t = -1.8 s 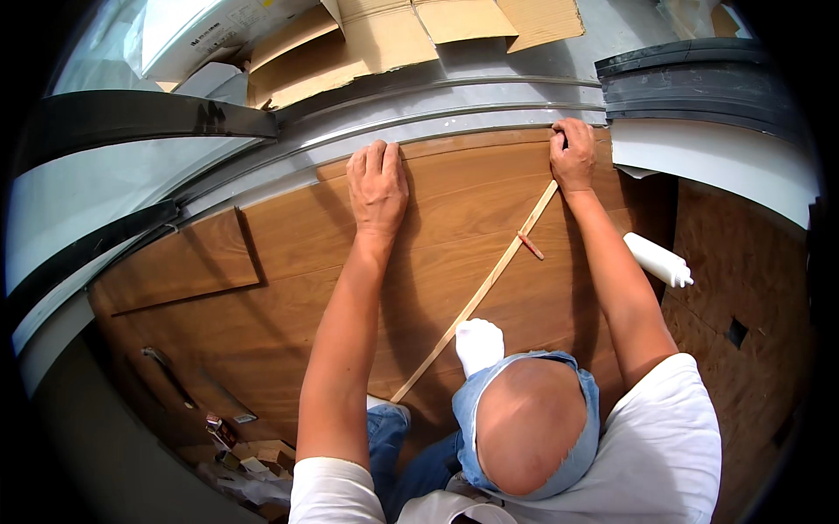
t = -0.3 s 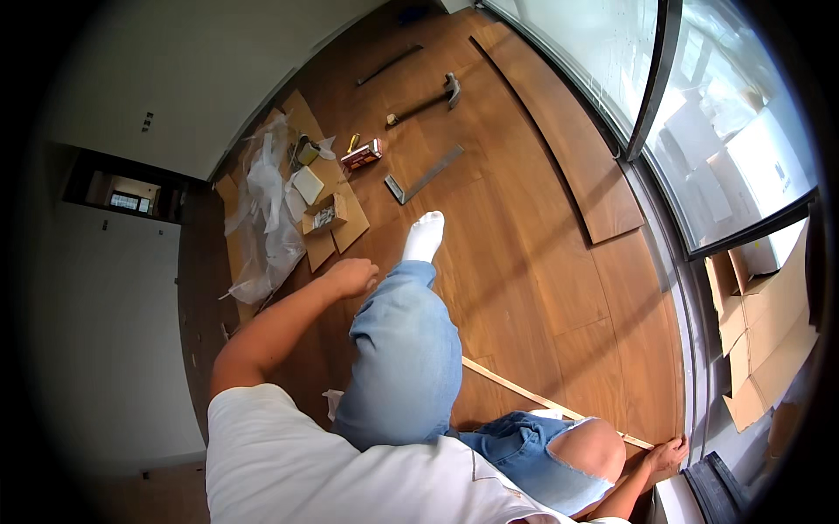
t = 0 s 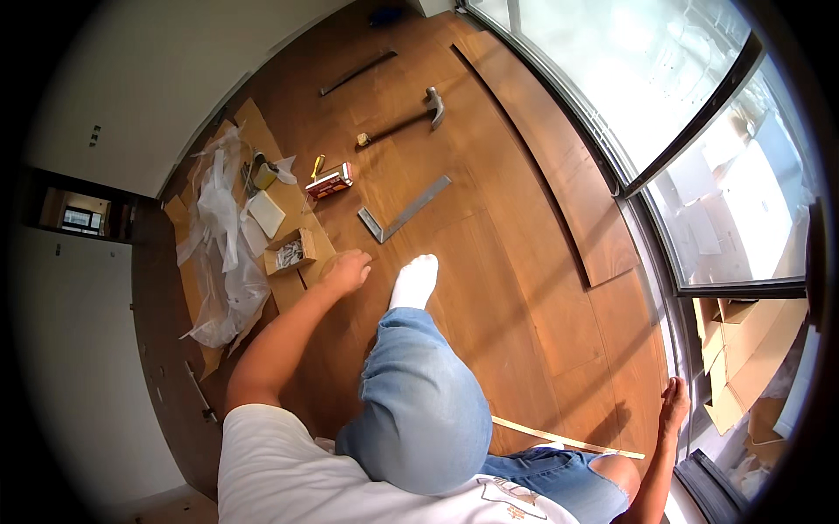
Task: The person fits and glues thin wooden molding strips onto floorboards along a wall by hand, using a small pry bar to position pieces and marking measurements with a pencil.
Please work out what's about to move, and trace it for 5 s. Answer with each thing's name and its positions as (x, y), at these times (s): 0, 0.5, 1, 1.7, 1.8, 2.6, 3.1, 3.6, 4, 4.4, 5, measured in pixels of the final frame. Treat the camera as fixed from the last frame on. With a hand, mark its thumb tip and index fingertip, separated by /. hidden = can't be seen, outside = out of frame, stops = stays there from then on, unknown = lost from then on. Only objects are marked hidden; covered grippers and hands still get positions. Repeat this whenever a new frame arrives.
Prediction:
flat metal pry bar: (358, 71) (358, 71) (358, 71) (354, 55) (359, 45) (599, 494) (633, 480) (628, 473) (627, 470) (630, 478) (630, 476)
narrow brown wooden molding strip: (662, 367) (493, 157) (358, 63) hidden hidden hidden (674, 410) (665, 411) stops
left hand: (367, 270)/(368, 261) (373, 133)/(369, 123) (362, 127)/(360, 116) (354, 129)/(354, 117) (356, 129)/(355, 119) (534, 229)/(548, 231) (646, 370)/(659, 368) stops
right hand: (674, 381)/(671, 382) (588, 228)/(592, 227) (390, 74)/(389, 81) (364, 44)/(365, 48) (361, 32)/(366, 37) (584, 498)/(602, 496) (619, 482)/(631, 487) (611, 473)/(636, 476) (611, 469)/(633, 473) (621, 478)/(640, 478) (619, 477)/(640, 477)

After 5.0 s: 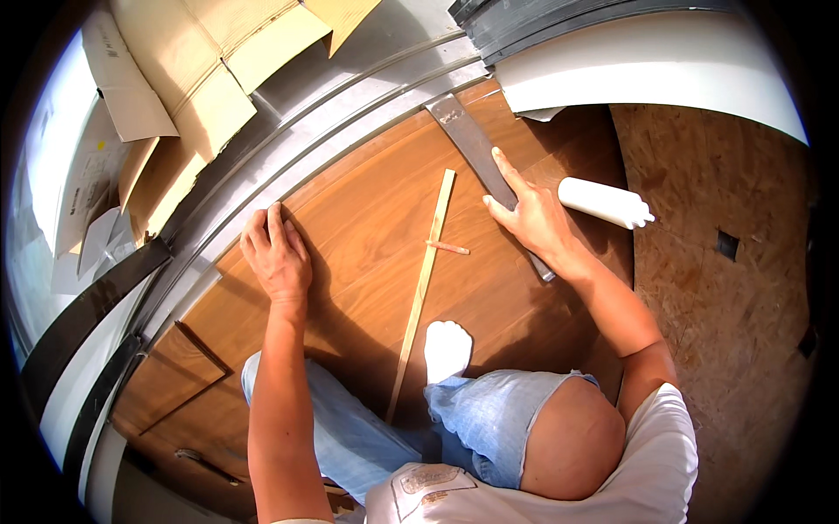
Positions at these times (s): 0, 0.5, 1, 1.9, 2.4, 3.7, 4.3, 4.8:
flat metal pry bar: (492, 177) (427, 216) (428, 217) (412, 230) (398, 240) (392, 244) (371, 257) (359, 264)
narrow brown wooden molding strip: (351, 157) (341, 164) (337, 169) (322, 180) (323, 182) (317, 186) (319, 185) (327, 176)
left hand: (286, 225)/(276, 204) (289, 226)/(277, 203) (289, 225)/(277, 203) (290, 223)/(280, 202) (266, 233)/(256, 217) (268, 229)/(260, 217) (269, 232)/(262, 219) (263, 237)/(258, 223)
right hand: (490, 202)/(497, 147) (427, 248)/(433, 191) (428, 250)/(427, 191) (407, 264)/(408, 205) (390, 273)/(385, 216) (384, 277)/(371, 223) (365, 292)/(350, 238) (363, 295)/(346, 244)

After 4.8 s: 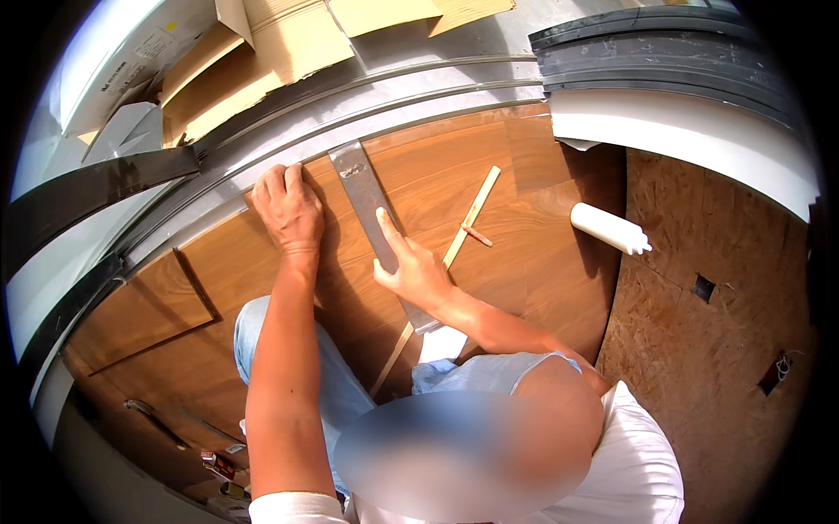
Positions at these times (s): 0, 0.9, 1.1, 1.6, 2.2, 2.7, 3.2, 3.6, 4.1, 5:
flat metal pry bar: (381, 234) (539, 185) (538, 186) (531, 185) (528, 183) (538, 186) (540, 238) stops
narrow brown wooden molding strip: (392, 139) (417, 130) stops
left hand: (301, 180)/(301, 164) (291, 182)/(296, 163) (290, 183)/(295, 163) (288, 183)/(295, 165) (287, 185)/(293, 166) (290, 187)/(295, 165) (390, 188)/(377, 146) (399, 185)/(382, 142) (415, 170)/(392, 124) (394, 207)/(384, 160)
right hand: (383, 264)/(386, 209) (530, 205)/(545, 160) (528, 205)/(543, 160) (523, 204)/(540, 162) (519, 205)/(538, 163) (527, 213)/(550, 172) (528, 259)/(556, 228) (529, 260)/(558, 223) (524, 261)/(557, 221) (429, 195)/(432, 152)

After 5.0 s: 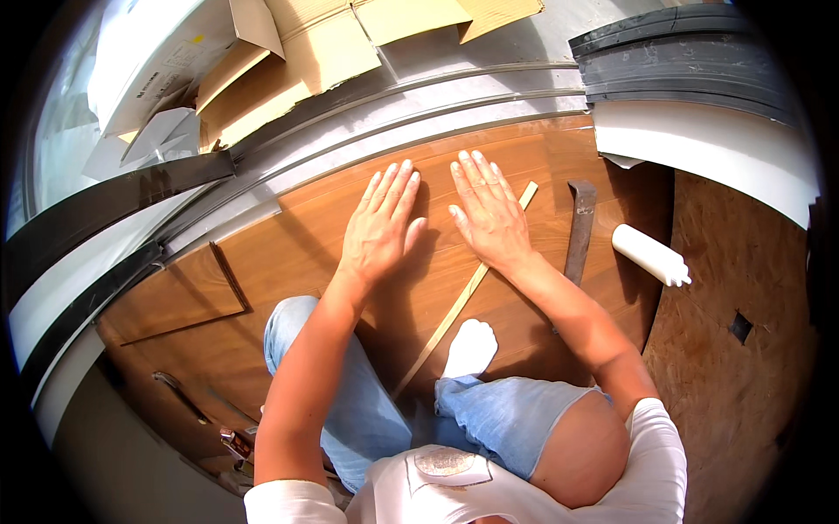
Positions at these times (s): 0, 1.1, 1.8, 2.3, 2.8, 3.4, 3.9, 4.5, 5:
left hand: (422, 220)/(412, 173) (370, 225)/(359, 188) (363, 216)/(363, 179) (362, 212)/(365, 176) (364, 216)/(366, 177) (363, 217)/(366, 176) (363, 217)/(367, 177) (364, 216)/(370, 177) (367, 216)/(376, 183)
right hand: (457, 209)/(459, 166) (489, 182)/(520, 137) (520, 195)/(534, 166) (581, 143)/(588, 121) (579, 151)/(575, 129) (539, 161)/(535, 133) (525, 163)/(521, 139) (520, 166)/(514, 140) (517, 163)/(516, 135)

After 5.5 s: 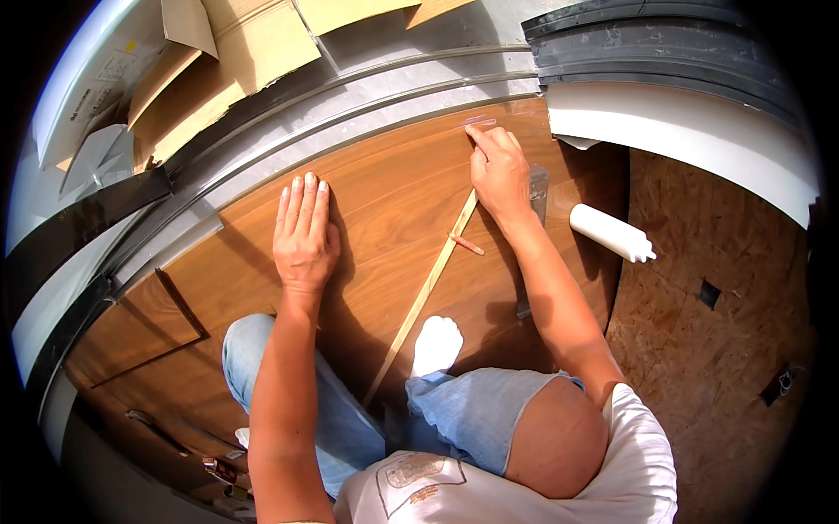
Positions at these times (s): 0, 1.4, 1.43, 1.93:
right hand: (481, 150)/(476, 122) (453, 159)/(440, 129) (453, 158)/(442, 128) (493, 149)/(503, 122)

